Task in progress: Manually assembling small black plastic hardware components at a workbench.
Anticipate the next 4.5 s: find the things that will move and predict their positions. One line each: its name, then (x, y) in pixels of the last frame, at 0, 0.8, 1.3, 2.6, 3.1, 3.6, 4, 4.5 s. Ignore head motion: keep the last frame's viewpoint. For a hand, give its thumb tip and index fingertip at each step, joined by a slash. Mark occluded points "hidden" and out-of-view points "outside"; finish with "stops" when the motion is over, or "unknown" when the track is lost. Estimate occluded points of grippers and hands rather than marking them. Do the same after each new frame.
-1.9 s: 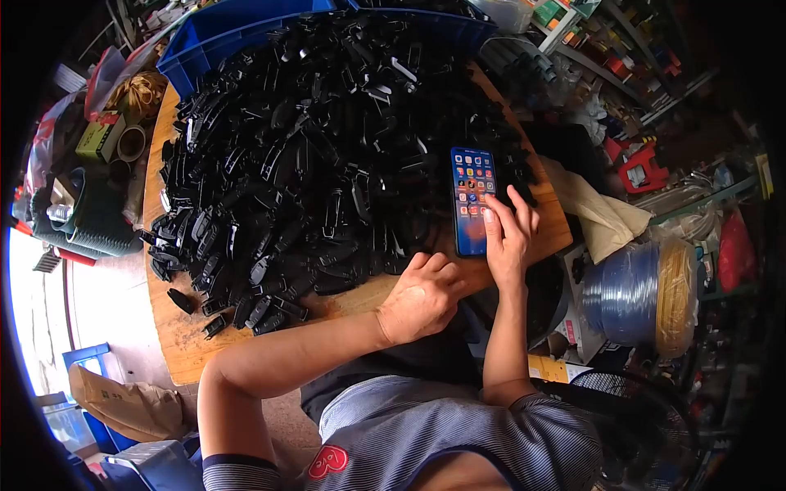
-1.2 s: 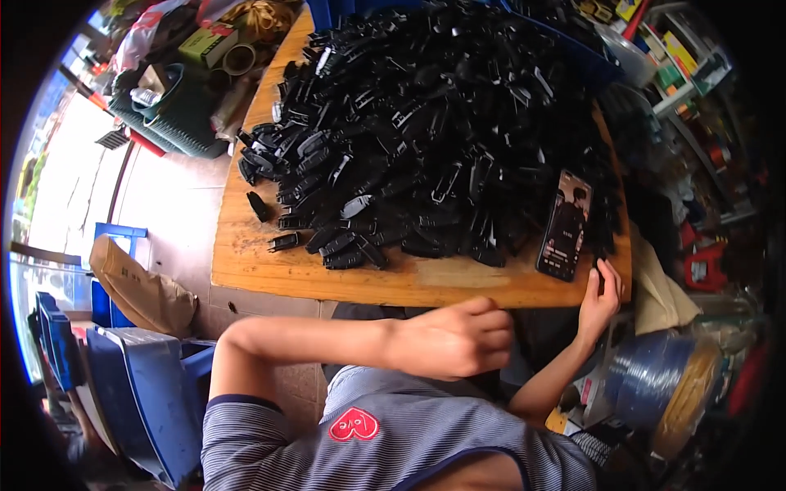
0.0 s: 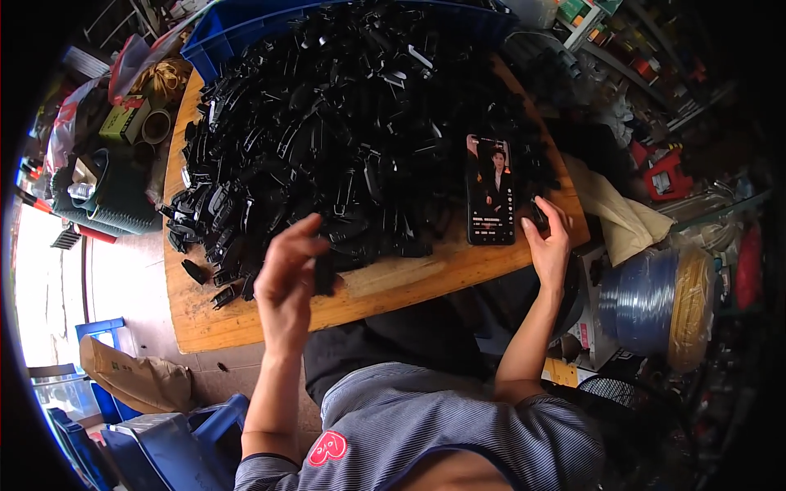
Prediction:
black plastic buckle body: (324, 273) (401, 277) (384, 288) hidden hidden (337, 286) (337, 306) (352, 314)
black plastic clip frame: hidden (499, 228) (402, 288) hidden hidden hidden hidden hidden
black plastic buckle body: hidden hidden hidden (300, 281) (321, 285) (370, 272) (363, 293) (389, 301)
black plastic clip frame: hidden hidden hidden (379, 152) (355, 270) (386, 268) (385, 290) (391, 298)
left hand: (309, 260)/(319, 239) (411, 294)/(407, 265) (386, 303)/(382, 272) (303, 303)/(307, 274) (339, 289)/(322, 268) (374, 287)/(359, 262) (374, 307)/(362, 278) (393, 323)/(394, 297)
right hand: (531, 216)/(540, 201) (521, 227)/(511, 201) (413, 284)/(424, 280) (365, 162)/(384, 152) (332, 288)/(331, 255) (392, 268)/(364, 251) (399, 292)/(369, 271) (392, 296)/(386, 279)

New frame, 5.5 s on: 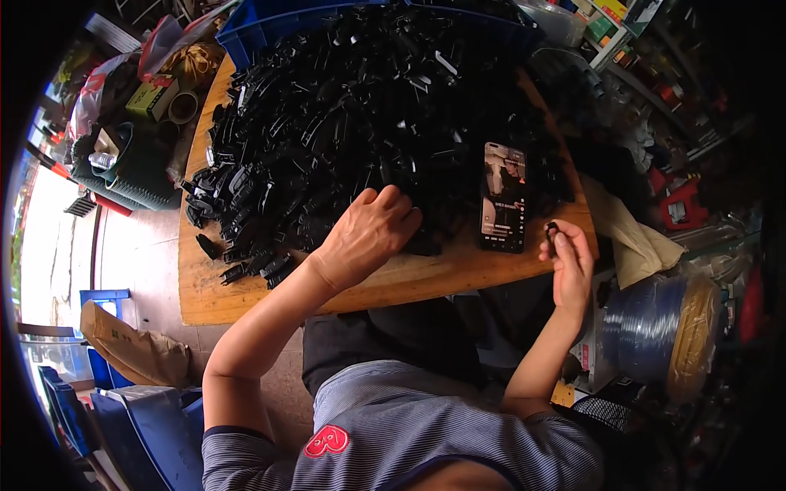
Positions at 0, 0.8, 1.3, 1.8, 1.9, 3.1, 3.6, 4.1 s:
black plastic buckle body: hidden (361, 262) (328, 278) (260, 225) hidden hidden hidden hidden
black plastic buckle body: hidden hidden (344, 263) (274, 211) hidden hidden hidden hidden
black plastic clip frame: (551, 233) (415, 244) (385, 279) hidden hidden hidden hidden hidden
black plastic buckle body: (418, 245) (392, 247) (378, 269) (296, 202) (277, 54) hidden hidden hidden
black plastic buckle body: hidden hidden hidden hidden hidden (348, 275) (377, 278) (396, 294)
black plastic clip frame: hidden hidden hidden hidden hidden (370, 271) (391, 277) (400, 288)
left hand: (392, 231)/(415, 211) (401, 264)/(400, 231) (378, 273)/(372, 251) (297, 218)/(301, 195) (275, 71)/(281, 57) (340, 283)/(343, 263) (376, 293)/(377, 263) (393, 312)/(411, 285)
right hand: (559, 235)/(555, 222) (421, 250)/(419, 236) (387, 269)/(374, 230) (522, 213)/(520, 197) (561, 226)/(559, 204) (357, 271)/(353, 257) (400, 268)/(389, 262) (398, 307)/(392, 278)

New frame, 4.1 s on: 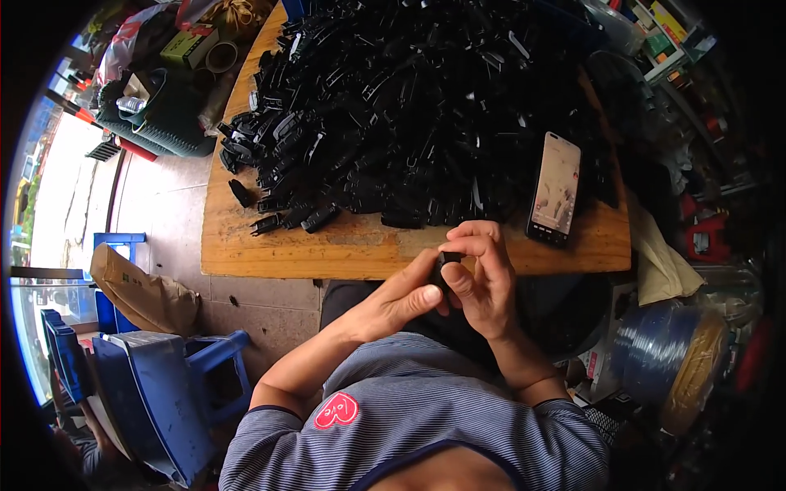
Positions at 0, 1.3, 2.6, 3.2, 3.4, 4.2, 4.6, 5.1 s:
black plastic buckle body: (267, 225) (267, 225) (267, 225) (267, 225) (267, 225) (278, 243) (273, 249) (380, 249)
black plastic buckle body: (445, 270) (346, 276) (372, 288) (233, 261) (221, 256) (260, 272) (261, 268) (348, 272)
black plastic buckle body: (319, 218) (381, 247) (415, 280) (249, 252) (227, 244) hidden hidden (358, 260)
black plastic clip frame: hidden (414, 243) (426, 273) hidden hidden hidden hidden hidden
black plastic clip frame: hidden hidden hidden hidden (511, 214) (404, 266) (397, 274) (400, 252)
left hand: (441, 288)/(458, 263) (375, 267)/(366, 258) (417, 305)/(415, 262) (255, 268)/(250, 225) (246, 245)/(235, 226) (271, 258)/(264, 249) (266, 256)/(261, 235) (389, 268)/(379, 239)
right hand: (447, 284)/(442, 252) (423, 243)/(407, 232) (432, 290)/(418, 259) (508, 222)/(509, 214) (513, 221)/(513, 215) (404, 277)/(414, 271) (404, 282)/(402, 268) (415, 252)/(414, 233)

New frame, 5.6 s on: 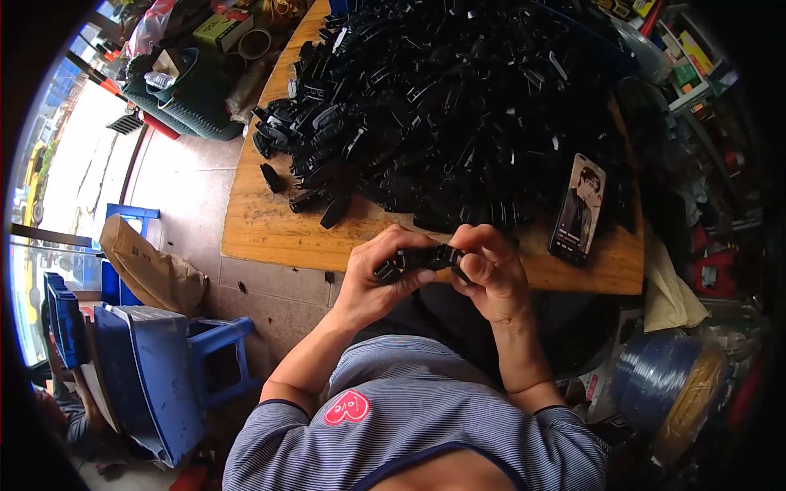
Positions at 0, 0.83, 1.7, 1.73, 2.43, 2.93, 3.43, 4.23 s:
black plastic buckle body: (432, 257) (455, 257) hidden hidden hidden hidden hidden hidden
black plastic buckle body: (387, 270) (413, 270) hidden hidden hidden hidden hidden hidden
black plastic buckle body: (403, 261) (434, 262) hidden hidden hidden hidden hidden hidden
black plastic buckle body: (335, 211) (335, 211) (335, 211) (335, 211) (411, 261) (462, 292) (458, 256) (450, 263)
black plastic clip frame: hidden hidden (562, 239) (564, 239) (433, 255) (474, 294) (478, 260) (457, 259)
left hand: (434, 278)/(429, 244) (451, 288)/(450, 261) (352, 38)/(349, 34) (338, 78)/(331, 74) (409, 277)/(402, 256) (459, 305)/(465, 273) (452, 271)/(454, 236) (433, 280)/(451, 249)
right hand: (473, 262)/(456, 243) (453, 274)/(453, 247) (534, 226)/(545, 210) (532, 226)/(544, 211) (448, 259)/(441, 245) (461, 280)/(458, 269) (504, 254)/(498, 248) (455, 269)/(457, 239)

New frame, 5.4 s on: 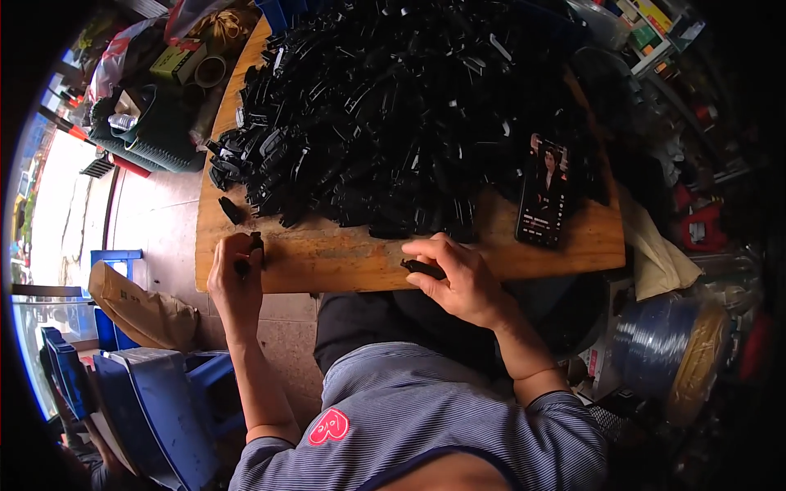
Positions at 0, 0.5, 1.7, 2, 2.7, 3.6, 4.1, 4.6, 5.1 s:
black plastic buckle body: (231, 210) (231, 210) (231, 210) (223, 217) (400, 264) (417, 280) (359, 230) hidden hidden
black plastic buckle body: (242, 265) (314, 292) (245, 256) (278, 263) (364, 278) (374, 276) (325, 248) hidden hidden
black plastic buckle body: (255, 244) (349, 269) (271, 233) (301, 243) (381, 270) (395, 273) (341, 237) hidden hidden
black plastic clip frame: (422, 268) (388, 263) hidden hidden hidden hidden hidden hidden hidden
black plastic clip frame: hidden hidden hidden (448, 178) (427, 262) (427, 279) hidden hidden hidden
left hand: (254, 249)/(254, 241) (342, 282)/(335, 254) (288, 244)/(276, 209) (215, 222)/(224, 202) (412, 284)/(405, 249) (419, 306)/(414, 274) (365, 255)/(369, 220) outside (452, 238)/(456, 224)
right hand: (410, 278)/(412, 263) (399, 269)/(387, 254) (449, 199)/(458, 178) (454, 195)/(451, 173) (439, 266)/(429, 247) (423, 299)/(424, 265) (584, 203)/(582, 195) (569, 210)/(573, 209) (573, 209)/(581, 204)

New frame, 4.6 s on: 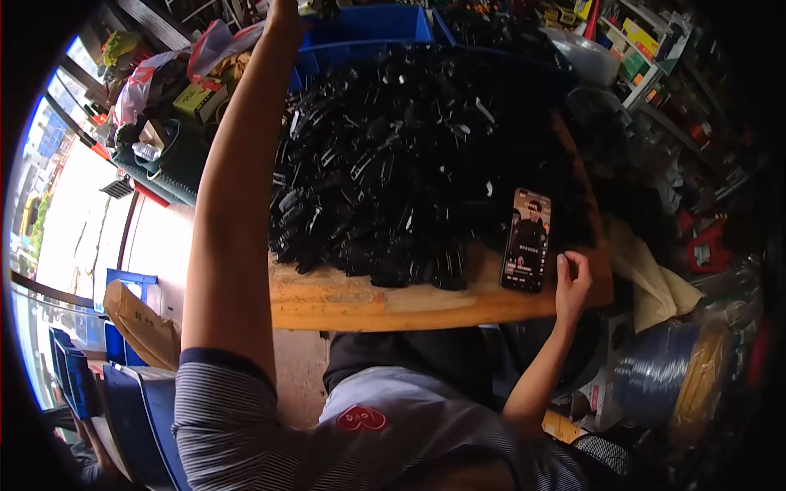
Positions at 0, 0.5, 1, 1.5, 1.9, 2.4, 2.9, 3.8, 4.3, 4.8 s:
black plastic buckle body: hidden (465, 276) (456, 290) (449, 297) (413, 310) (427, 331) (344, 280) (391, 296) (382, 308) (395, 305)
black plastic clip frame: hidden hidden (582, 275) (492, 295) (427, 314) (437, 329) hidden hidden hidden hidden
black plastic buckle body: hidden hidden hidden hidden hidden hidden hidden (415, 283) (405, 305) (407, 290)
black plastic clip frame: hidden hidden hidden hidden hidden hidden hidden (467, 262) (471, 279) (479, 265)
left hand: outside (453, 281)/(457, 269) (441, 302)/(447, 290) (441, 309)/(449, 282) (417, 324)/(417, 298) (424, 340)/(434, 321) (378, 289)/(366, 271) (405, 286)/(398, 281) (398, 304)/(406, 292) (404, 298)/(397, 286)
right hand: (566, 259)/(570, 258) (571, 258)/(579, 253) (573, 264)/(583, 258) (500, 301)/(503, 284) (434, 313)/(433, 306) (424, 347)/(425, 306) (476, 267)/(476, 247) (472, 265)/(472, 256) (482, 282)/(480, 268) (477, 271)/(487, 248)

